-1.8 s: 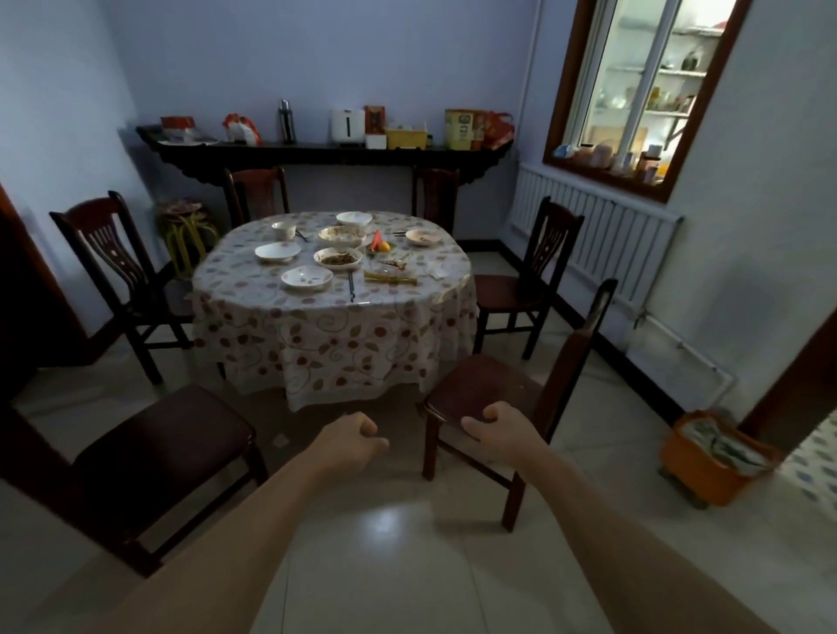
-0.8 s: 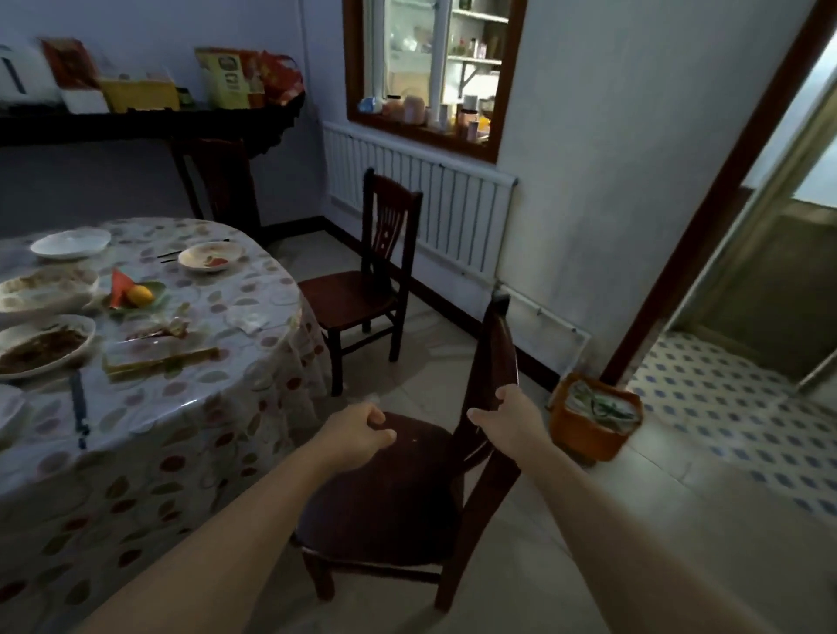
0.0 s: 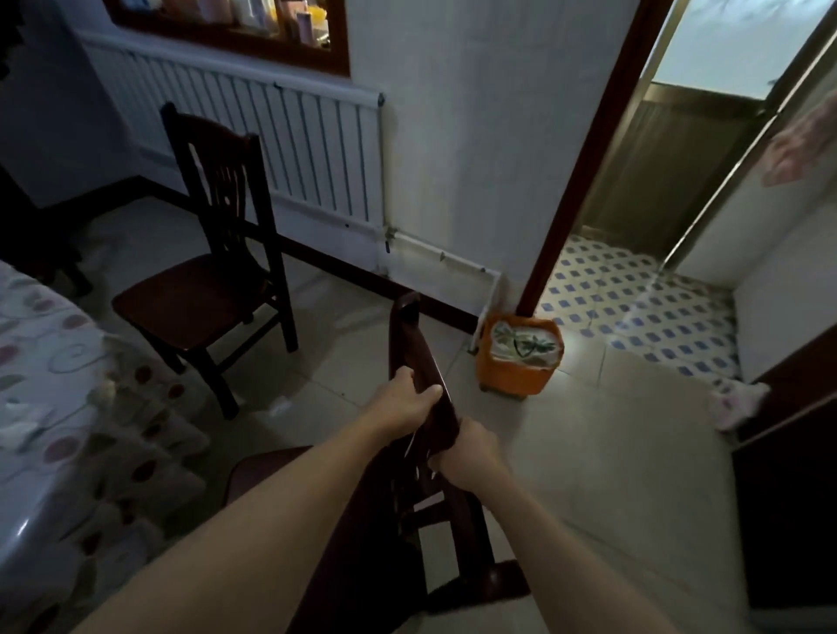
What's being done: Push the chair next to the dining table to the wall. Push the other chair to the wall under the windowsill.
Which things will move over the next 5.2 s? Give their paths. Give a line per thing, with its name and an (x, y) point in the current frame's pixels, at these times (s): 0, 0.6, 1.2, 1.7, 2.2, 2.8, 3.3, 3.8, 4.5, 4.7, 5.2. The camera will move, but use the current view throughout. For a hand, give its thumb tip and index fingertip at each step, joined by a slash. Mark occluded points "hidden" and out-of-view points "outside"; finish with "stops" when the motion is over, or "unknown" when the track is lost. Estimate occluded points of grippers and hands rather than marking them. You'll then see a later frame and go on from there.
dark red wooden chair: (399, 503) (375, 468) (369, 362) (406, 281) (419, 238) (433, 226) (450, 226) (453, 224) (435, 222) stops
left hand: (439, 384)/(415, 377) (391, 342)/(359, 339) (347, 229)/(329, 246) (393, 153)/(373, 174) (410, 132)/(391, 152) (435, 127)/(418, 147) (454, 130)/(438, 151) (455, 130)/(448, 146) (384, 128)/(382, 136) (340, 134)/(337, 143) (216, 150)/(209, 165)
right hand: (435, 457)/(444, 436) (387, 412)/(383, 392) (365, 279)/(356, 268) (420, 186)/(406, 182) (441, 152)/(423, 152) (455, 146)/(450, 149) (469, 136)/(472, 137) (470, 140)/(474, 136) (416, 134)/(417, 125) (376, 136)/(378, 128) (273, 151)/(279, 137)

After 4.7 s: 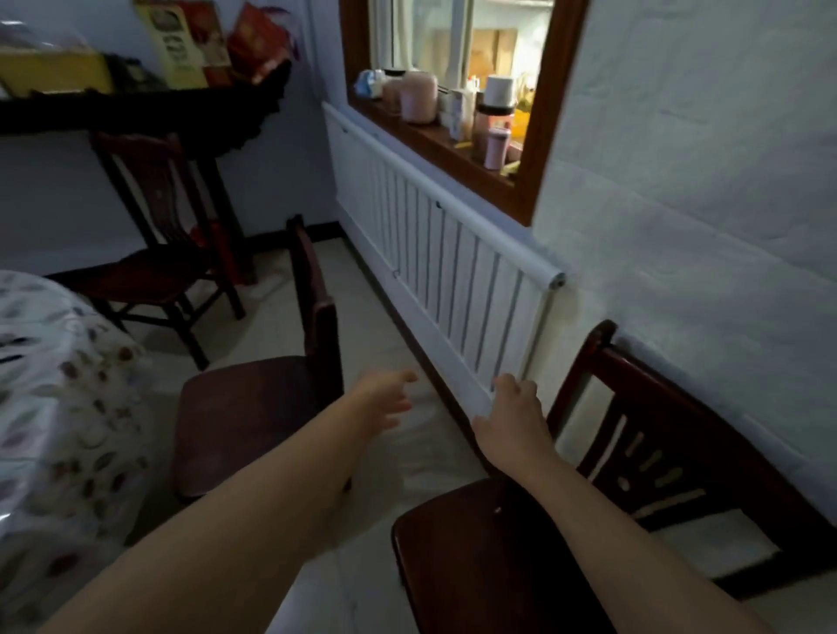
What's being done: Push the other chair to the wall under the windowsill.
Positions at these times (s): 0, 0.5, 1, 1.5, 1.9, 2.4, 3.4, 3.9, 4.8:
dark red wooden chair: (277, 386) (277, 386) (277, 386) (315, 370) (321, 375) (307, 353) (429, 324) (438, 323) (437, 328)
left hand: (415, 377)/(412, 381) (188, 369)/(191, 372) (242, 295)/(245, 302) (307, 253)/(305, 267) (326, 256)/(319, 267) (289, 243)/(283, 242) (443, 222)/(440, 236) (455, 228)/(456, 237) (468, 225)/(458, 245)
right hand: (477, 407)/(494, 384) (279, 387)/(314, 352) (292, 298)/(312, 277) (306, 285)/(323, 268) (310, 288)/(319, 293) (275, 273)/(280, 272) (431, 242)/(434, 243) (447, 234)/(455, 235) (450, 253)/(470, 238)

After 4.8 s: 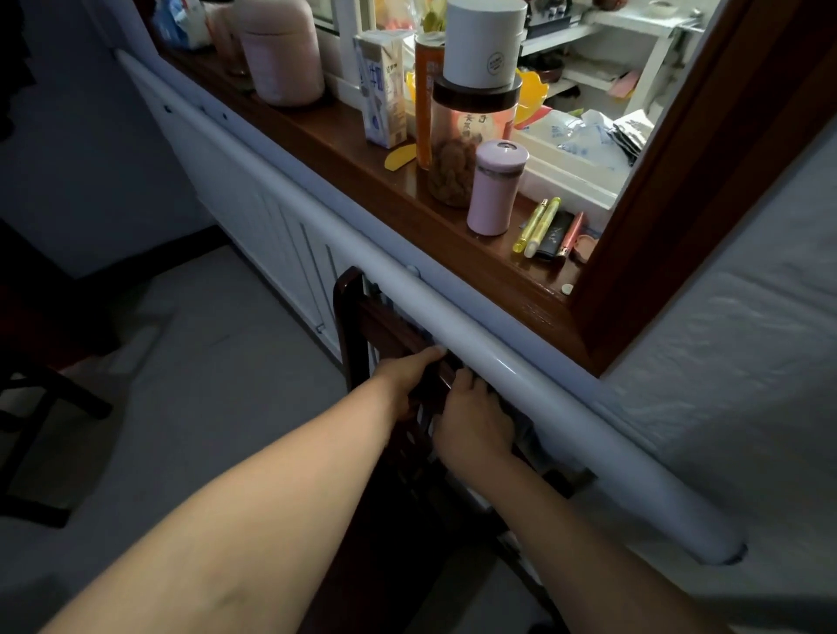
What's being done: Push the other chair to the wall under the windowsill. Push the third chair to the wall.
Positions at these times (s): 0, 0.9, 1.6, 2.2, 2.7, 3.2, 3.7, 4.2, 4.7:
dark red wooden chair: (418, 484) (412, 451) stops
dark red wooden chair: (33, 405) (33, 405) (33, 405) (33, 405) (33, 405) (33, 405) outside outside outside
left hand: (451, 344)/(430, 362) (61, 537)/(65, 538) outside outside outside outside outside outside outside
right hand: (431, 417)/(459, 368) (208, 550)/(222, 493) outside outside outside outside outside outside outside

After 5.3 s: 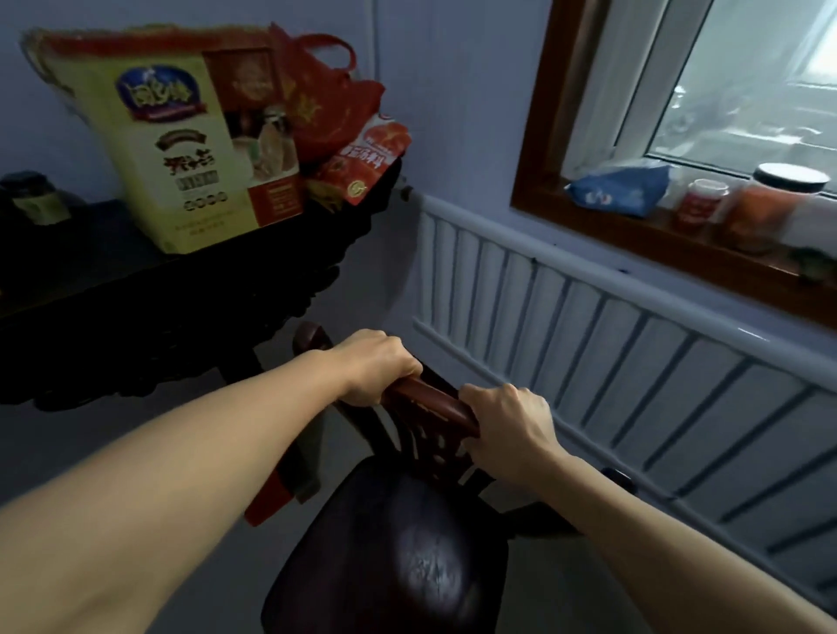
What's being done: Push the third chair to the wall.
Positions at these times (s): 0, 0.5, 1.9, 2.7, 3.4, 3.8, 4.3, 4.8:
dark red wooden chair: (418, 490) (530, 464) (590, 439) (590, 443) (597, 445) (591, 439) (573, 433) (573, 433)
left hand: (382, 378)/(400, 383) (531, 349)/(538, 347) (630, 315)/(639, 311) (619, 332)/(619, 316) (640, 335)/(624, 315) (620, 330)/(623, 305) (568, 337)/(561, 313) (370, 373)/(355, 345)
right hand: (464, 428)/(464, 407) (605, 391)/(605, 368) (679, 336)/(692, 327) (681, 337)/(690, 334) (687, 346)/(704, 342) (671, 365)/(695, 332) (610, 359)/(621, 332) (419, 373)/(421, 335)

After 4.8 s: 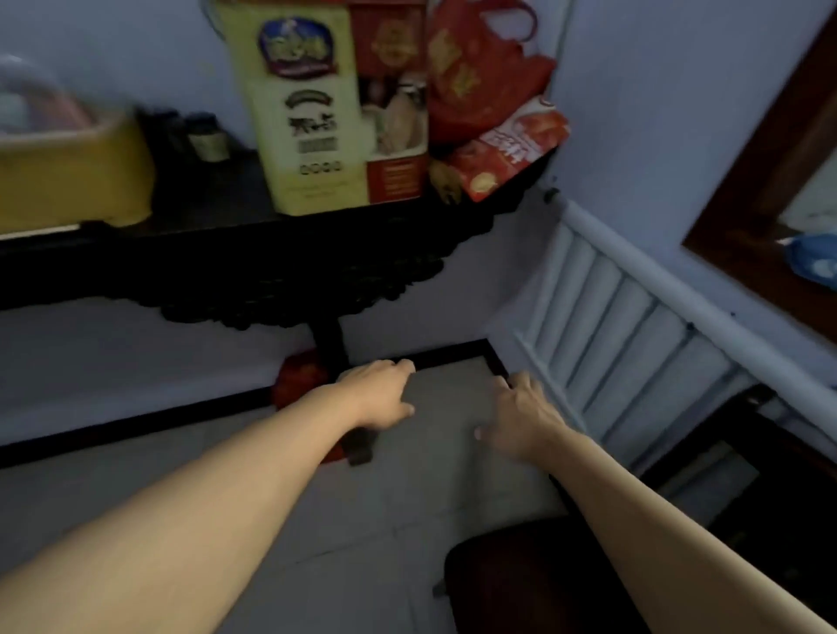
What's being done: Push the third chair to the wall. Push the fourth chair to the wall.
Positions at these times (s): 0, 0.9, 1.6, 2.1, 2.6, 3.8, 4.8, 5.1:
left hand: (417, 404)/(415, 363) outside outside outside outside unknown
right hand: (473, 426)/(494, 379) outside outside outside outside outside unknown

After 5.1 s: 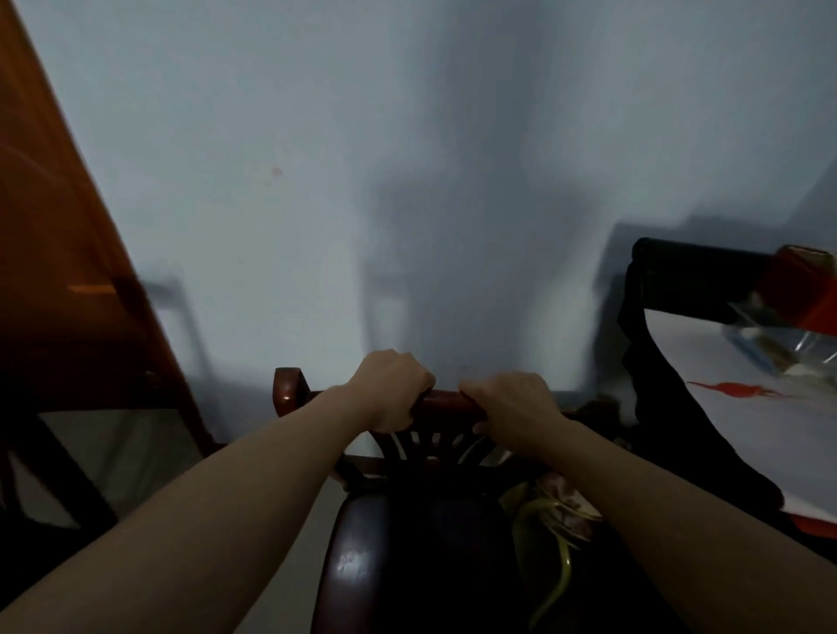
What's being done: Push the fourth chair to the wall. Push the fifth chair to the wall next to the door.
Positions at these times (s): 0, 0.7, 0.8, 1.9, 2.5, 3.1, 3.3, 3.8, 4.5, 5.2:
dark red wooden chair: (425, 497) (444, 402) (446, 396) (442, 378) (437, 380) (408, 384) (408, 384) (408, 384) hidden hidden
dark red wooden chair: (39, 503) (39, 503) (39, 503) (39, 503) (39, 503) (39, 503) (39, 503) (39, 503) outside outside
left hand: (408, 402)/(410, 393) (439, 321)/(440, 313) (442, 314)/(440, 304) (430, 296)/(433, 283) (409, 313)/(410, 286) (217, 354)/(214, 323) (101, 389)/(99, 345) outside outside outside
right hand: (472, 418)/(466, 391) (478, 333)/(473, 317) (477, 328)/(473, 311) (467, 308)/(466, 296) (453, 318)/(450, 296) (281, 347)/(276, 314) (180, 383)/(178, 339) outside outside outside

